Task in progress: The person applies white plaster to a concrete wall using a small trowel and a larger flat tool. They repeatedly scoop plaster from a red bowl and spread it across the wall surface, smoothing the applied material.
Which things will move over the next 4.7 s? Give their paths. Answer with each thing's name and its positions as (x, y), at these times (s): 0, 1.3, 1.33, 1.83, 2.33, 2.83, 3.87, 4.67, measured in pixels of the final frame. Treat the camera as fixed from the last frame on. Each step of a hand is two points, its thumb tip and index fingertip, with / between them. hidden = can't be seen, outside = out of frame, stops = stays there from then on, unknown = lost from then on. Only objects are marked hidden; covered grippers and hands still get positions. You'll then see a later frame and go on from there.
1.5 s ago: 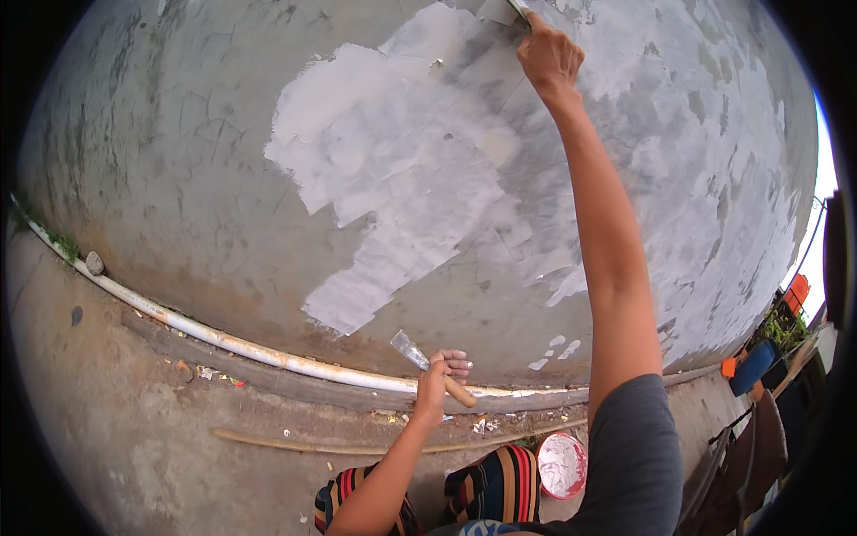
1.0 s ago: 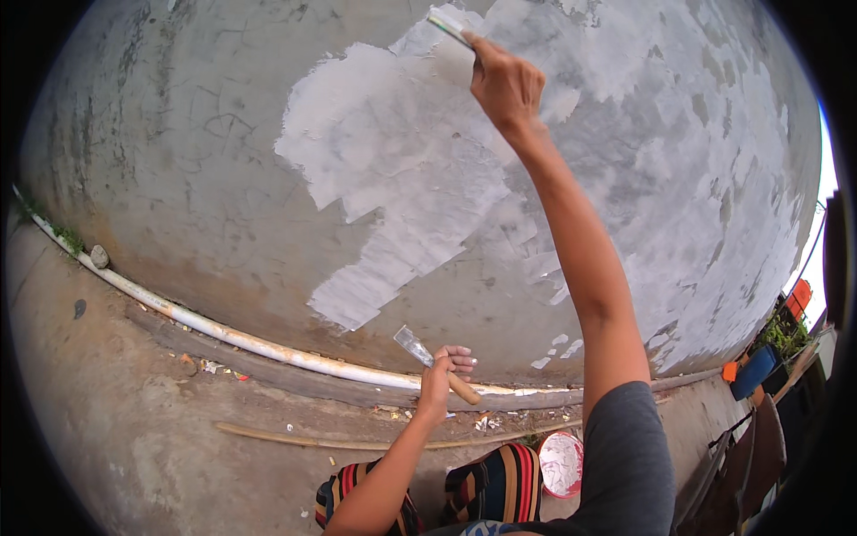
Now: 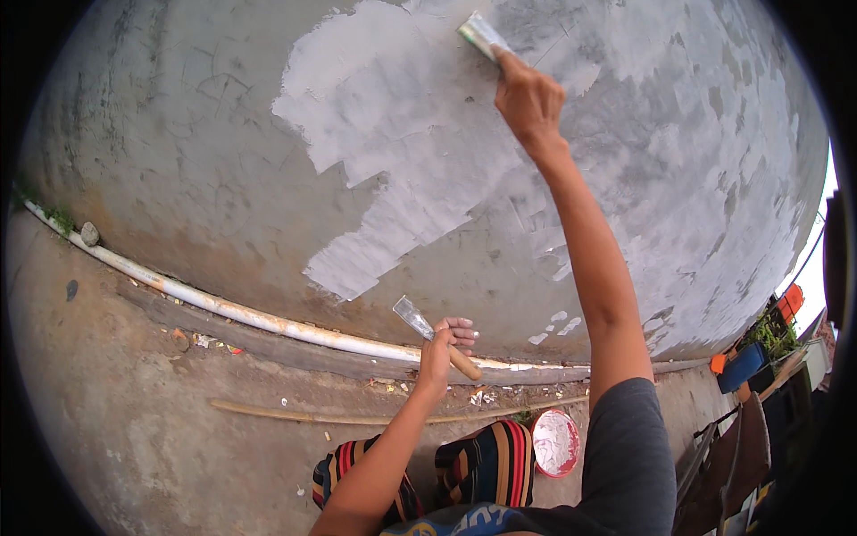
wooden-handled putty knife: (435, 338) (381, 359) (383, 357) (388, 354) (424, 358) (474, 372) (417, 373) (398, 376)
wide flat metal scraper with green edge: (485, 39) (567, 326) (569, 328) (594, 305) (563, 280) (532, 311) (515, 312) (586, 296)
left hand: (452, 338)/(467, 323) (394, 347)/(392, 324) (395, 346)/(393, 323) (401, 347)/(397, 326) (434, 348)/(431, 330) (482, 364)/(484, 344) (427, 368)/(426, 350) (409, 367)/(409, 349)
right hand: (506, 72)/(494, 48) (558, 327)/(561, 329) (561, 327)/(564, 329) (583, 302)/(600, 304) (541, 285)/(567, 276) (534, 322)/(537, 310) (511, 325)/(528, 311) (578, 299)/(589, 293)

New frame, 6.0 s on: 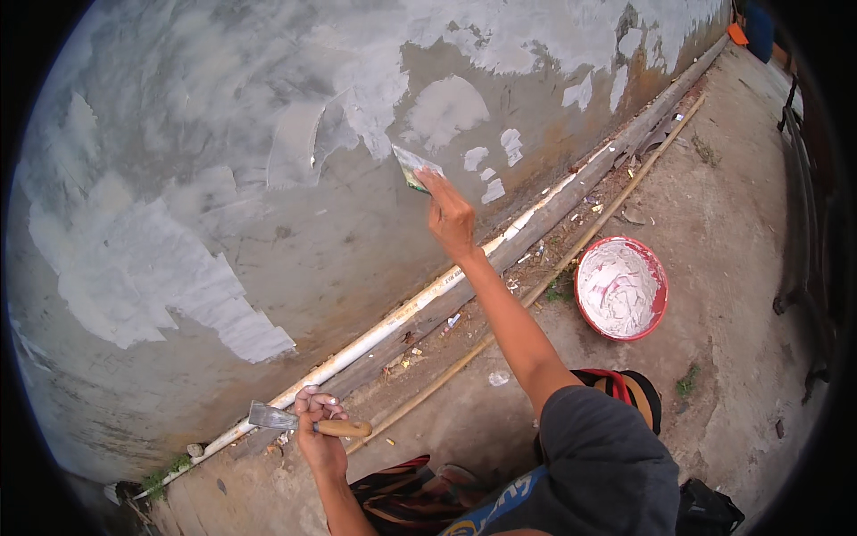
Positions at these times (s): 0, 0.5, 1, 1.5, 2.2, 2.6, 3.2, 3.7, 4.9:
wooden-handled putty knife: (308, 422) (309, 420) (322, 422) (314, 426) (310, 437) (308, 437) (306, 437) (318, 430) (321, 436)
wide flat metal scraper with green edge: (418, 170) (469, 109) (515, 125) (481, 103) (515, 116) (462, 103) (507, 95) (396, 145) (532, 106)
left hand: (316, 412)/(311, 390) (316, 409)/(311, 389) (333, 408)/(329, 387) (321, 413)/(319, 393) (317, 421)/(316, 403) (307, 416)/(311, 403) (308, 419)/(310, 403) (320, 411)/(323, 394) (324, 415)/(328, 397)
right hand: (440, 185)/(431, 161) (462, 139)/(465, 106) (513, 134)/(526, 121) (471, 124)/(483, 91) (511, 129)/(525, 116) (464, 127)/(465, 92) (505, 112)/(515, 91) (410, 175)/(391, 150) (529, 128)/(536, 103)

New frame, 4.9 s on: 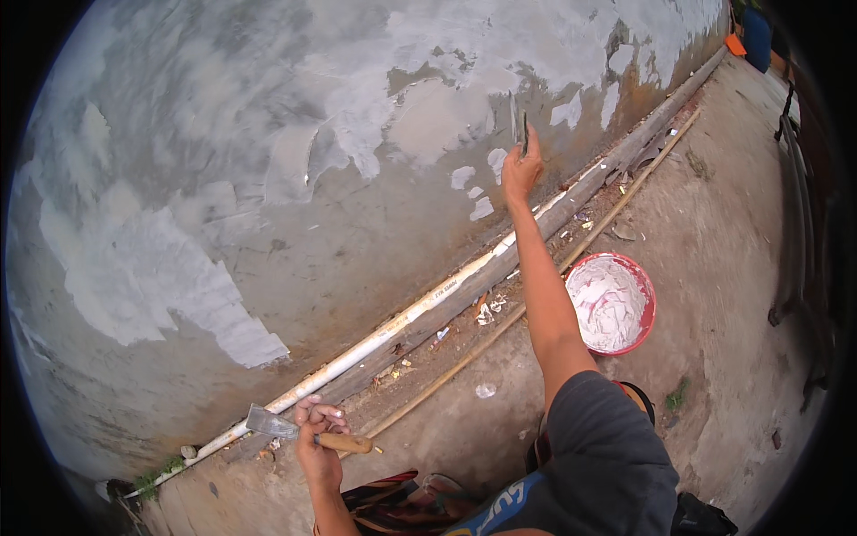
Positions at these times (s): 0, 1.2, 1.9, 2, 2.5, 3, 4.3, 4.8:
wide flat metal scraper with green edge: (520, 126) (471, 102) (435, 72) (417, 78) (420, 112) (468, 87) (372, 185) (358, 154)
left hand: (312, 415)/(316, 398) (301, 425)/(305, 407) (314, 432)/(310, 410) (310, 432)/(306, 410) (316, 420)/(317, 400) (293, 428)/(300, 413) (304, 426)/(306, 408) (308, 423)/(311, 406)
right hand: (516, 147)/(523, 124) (474, 129)/(477, 99) (443, 118)/(437, 81) (423, 117)/(416, 82) (437, 139)/(435, 121) (462, 108)/(469, 76) (406, 188)/(376, 174) (378, 188)/(355, 160)

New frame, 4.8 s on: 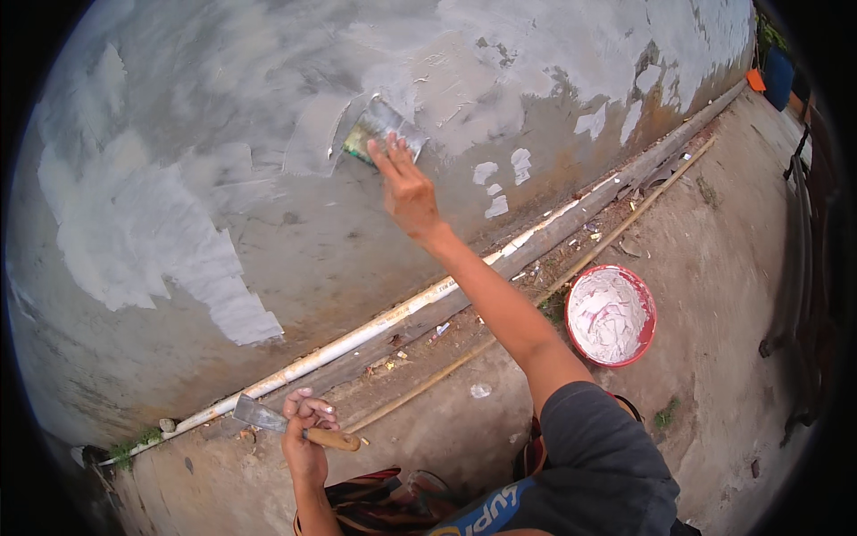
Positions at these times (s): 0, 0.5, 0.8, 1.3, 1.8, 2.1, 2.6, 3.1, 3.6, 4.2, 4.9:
wooden-handled putty knife: (296, 429) (294, 435) (283, 440) (281, 447) (280, 443) (278, 448) (277, 452) (273, 451) (274, 456) (280, 449) (286, 443)
wide flat metal scraper with green edge: (384, 134) (509, 111) (418, 99) (511, 84) (341, 97) (494, 83) (441, 123) (289, 243) (355, 162) (412, 135) (410, 140)
left hand: (303, 411)/(307, 393) (303, 421)/(303, 399) (292, 427)/(290, 404) (287, 431)/(286, 410) (282, 426)/(286, 407) (279, 431)/(284, 413) (289, 441)/(284, 415) (286, 442)/(281, 415) (283, 443)/(283, 420) (295, 439)/(291, 413) (298, 431)/(298, 406)
right hand: (400, 172)/(381, 139) (503, 130)/(523, 112) (404, 130)/(418, 88) (502, 101)/(524, 80) (383, 136)/(376, 90) (486, 105)/(500, 81) (432, 150)/(438, 122) (329, 251)/(304, 237) (356, 196)/(348, 164) (417, 179)/(414, 143) (412, 182)/(412, 144)

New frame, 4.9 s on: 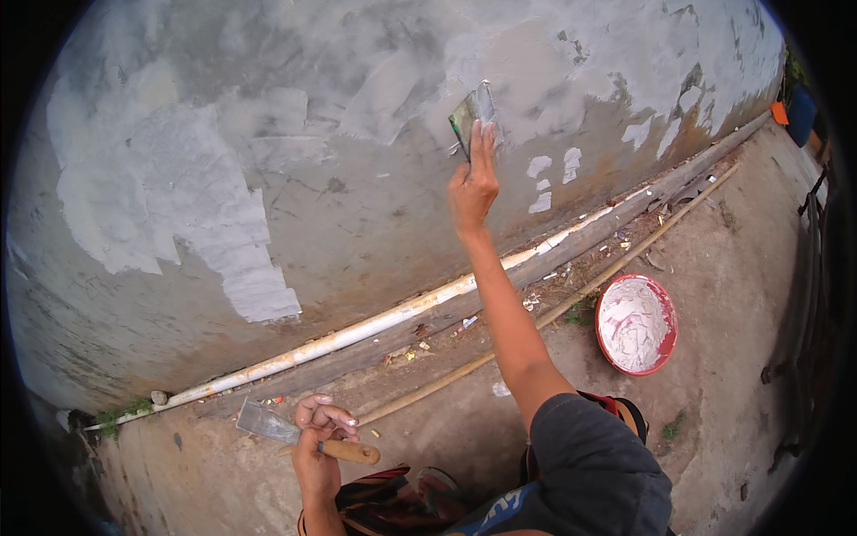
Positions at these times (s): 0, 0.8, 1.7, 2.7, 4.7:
wooden-handled putty knife: (308, 441) (312, 437) (333, 392) (321, 368) (354, 340)
wide flat metal scraper with green edge: (474, 121) (493, 142) (416, 237) (327, 332) (324, 370)
left hand: (324, 427)/(324, 399) (330, 426)/(328, 395) (347, 379)/(329, 365) (317, 354)/(313, 355) (309, 371)/(316, 371)
right hand: (469, 165)/(478, 125) (475, 171)/(499, 140) (439, 248)/(431, 239) (337, 378)/(329, 360) (360, 344)/(352, 331)

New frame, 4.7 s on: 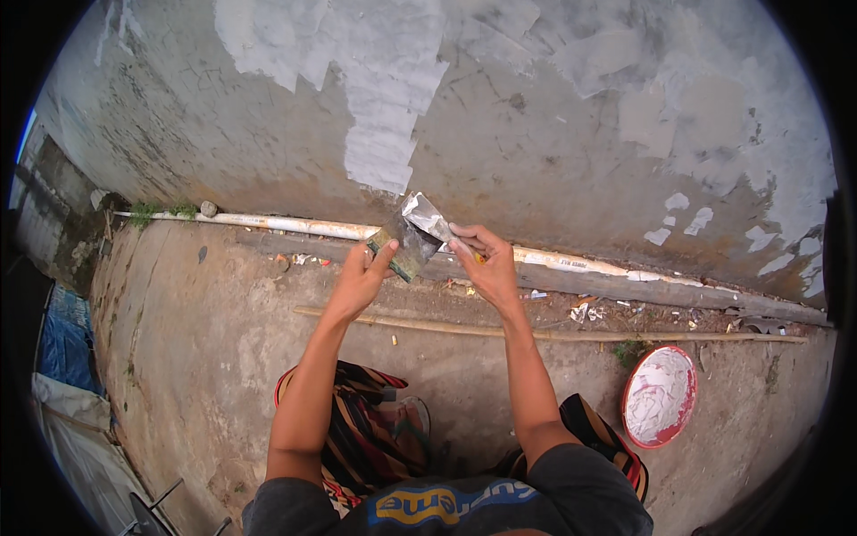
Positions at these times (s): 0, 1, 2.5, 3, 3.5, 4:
wooden-handled putty knife: (449, 237) (439, 228) (444, 228) (442, 230) (434, 235) (452, 219)
wide flat metal scraper with green edge: (406, 247) (419, 257) (365, 224) (367, 228) (365, 235) (356, 221)
left hand: (394, 239)/(395, 244) (408, 245)/(395, 257) (359, 236)/(356, 240) (358, 237)/(361, 238) (363, 236)/(368, 240) (351, 231)/(351, 235)
right hand: (452, 244)/(452, 229) (444, 236)/(445, 221) (443, 240)/(449, 220) (441, 241)/(446, 221) (435, 246)/(438, 224) (447, 236)/(453, 212)

